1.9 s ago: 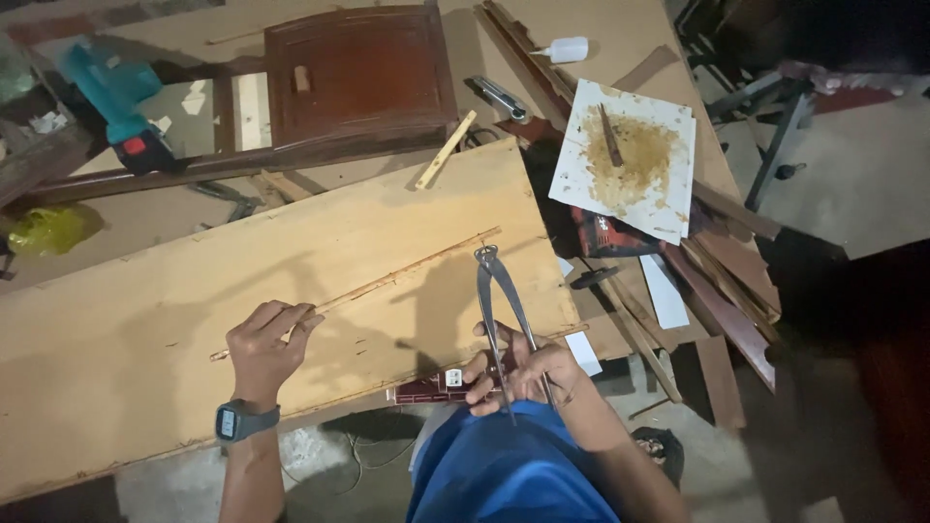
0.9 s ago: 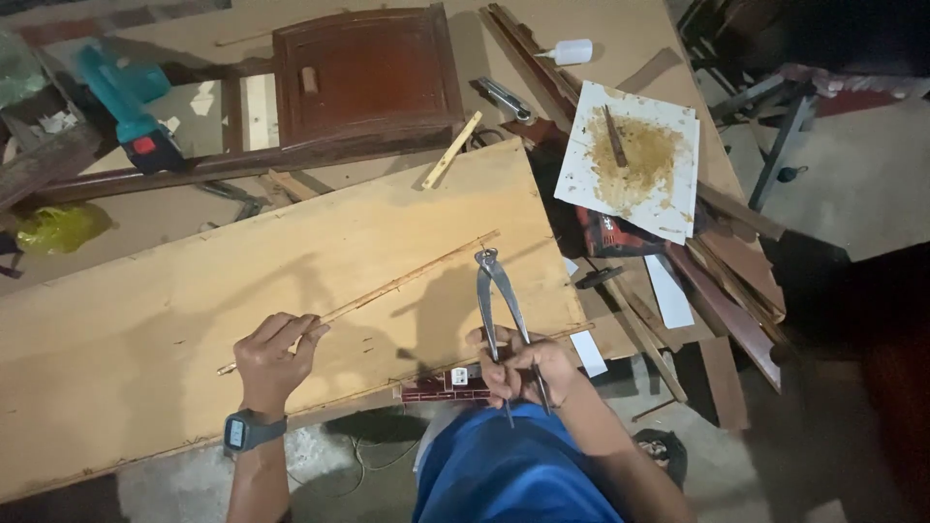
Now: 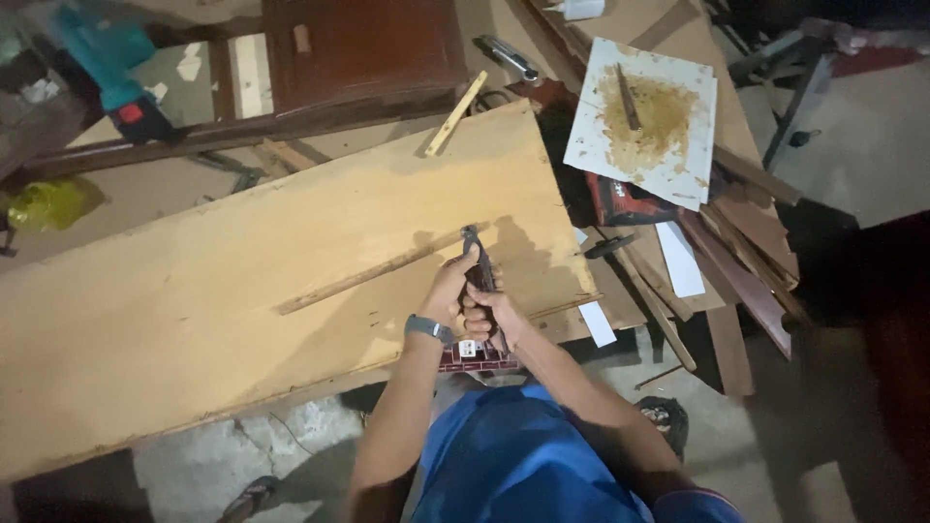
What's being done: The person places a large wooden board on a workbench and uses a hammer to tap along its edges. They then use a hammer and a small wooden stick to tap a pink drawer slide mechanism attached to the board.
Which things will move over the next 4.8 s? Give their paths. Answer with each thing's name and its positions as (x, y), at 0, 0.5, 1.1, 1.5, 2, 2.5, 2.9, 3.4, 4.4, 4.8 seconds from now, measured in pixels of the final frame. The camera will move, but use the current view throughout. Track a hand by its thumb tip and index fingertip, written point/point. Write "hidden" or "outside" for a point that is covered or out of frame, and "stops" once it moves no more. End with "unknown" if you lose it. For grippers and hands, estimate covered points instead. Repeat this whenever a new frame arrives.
metal pincers: (481, 283) (496, 287) (500, 294) (637, 285) (613, 300) (594, 311) stops
hammer with wooden handle: (648, 298) (648, 298) (648, 298) (648, 298) (648, 298) (648, 298) (648, 298) (673, 296) (431, 396) (434, 402)
left hand: (487, 242)/(489, 258) (441, 231)/(471, 228) (443, 236)/(463, 232) (393, 277)/(405, 277) (430, 366)/(426, 368) (423, 361)/(416, 352) (390, 370)/(400, 369) (380, 347)/(384, 347) (378, 349)/(356, 356) (380, 346)/(362, 358)
right hand: (467, 286)/(469, 301) (492, 296)/(489, 312) (489, 292)/(488, 304) (616, 293)/(632, 298) (583, 294)/(591, 290) (626, 307)/(637, 299) (643, 311)/(676, 294) (666, 290)/(667, 293) (444, 427)/(452, 396) (441, 437)/(451, 406)

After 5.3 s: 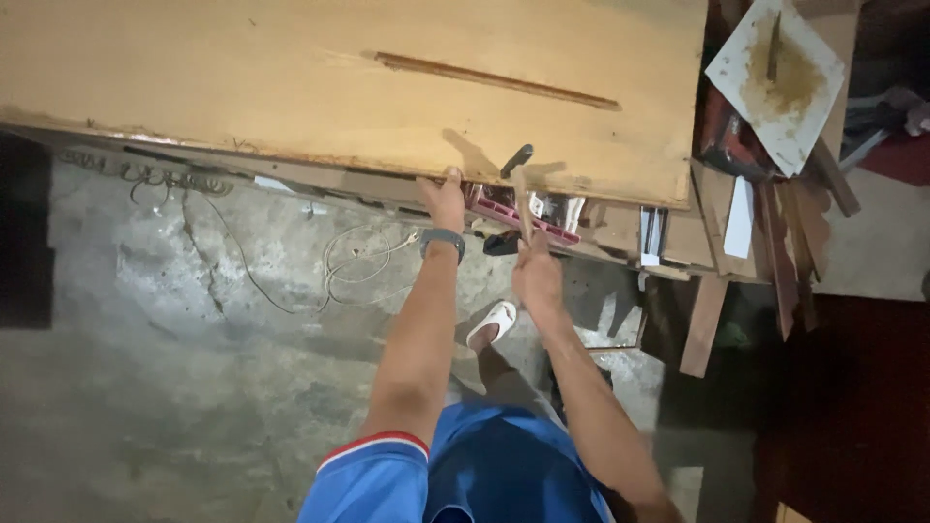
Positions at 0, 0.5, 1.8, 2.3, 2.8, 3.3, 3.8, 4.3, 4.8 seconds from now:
metal pincers: (652, 230) (652, 230) (652, 230) (652, 230) (661, 219) (680, 229) (606, 241) (569, 182) (547, 159)
hammer with wooden handle: (525, 215) (535, 201) (611, 154) (623, 140) stops
left hand: (455, 163)/(423, 168) (455, 165)/(420, 168) (499, 171)/(494, 174) (495, 199)/(480, 180) (490, 185)/(489, 173) (478, 180)/(483, 161) (449, 167)/(437, 168) (454, 163)/(437, 165) (458, 155)/(441, 158)
right hand: (519, 249)/(530, 235) (526, 239)/(537, 221) (621, 178)/(619, 158) (669, 146)/(675, 123) (650, 210)/(682, 195) (670, 243)/(673, 244) (621, 279)/(580, 263) (591, 225)/(598, 194) (558, 180)/(564, 154)

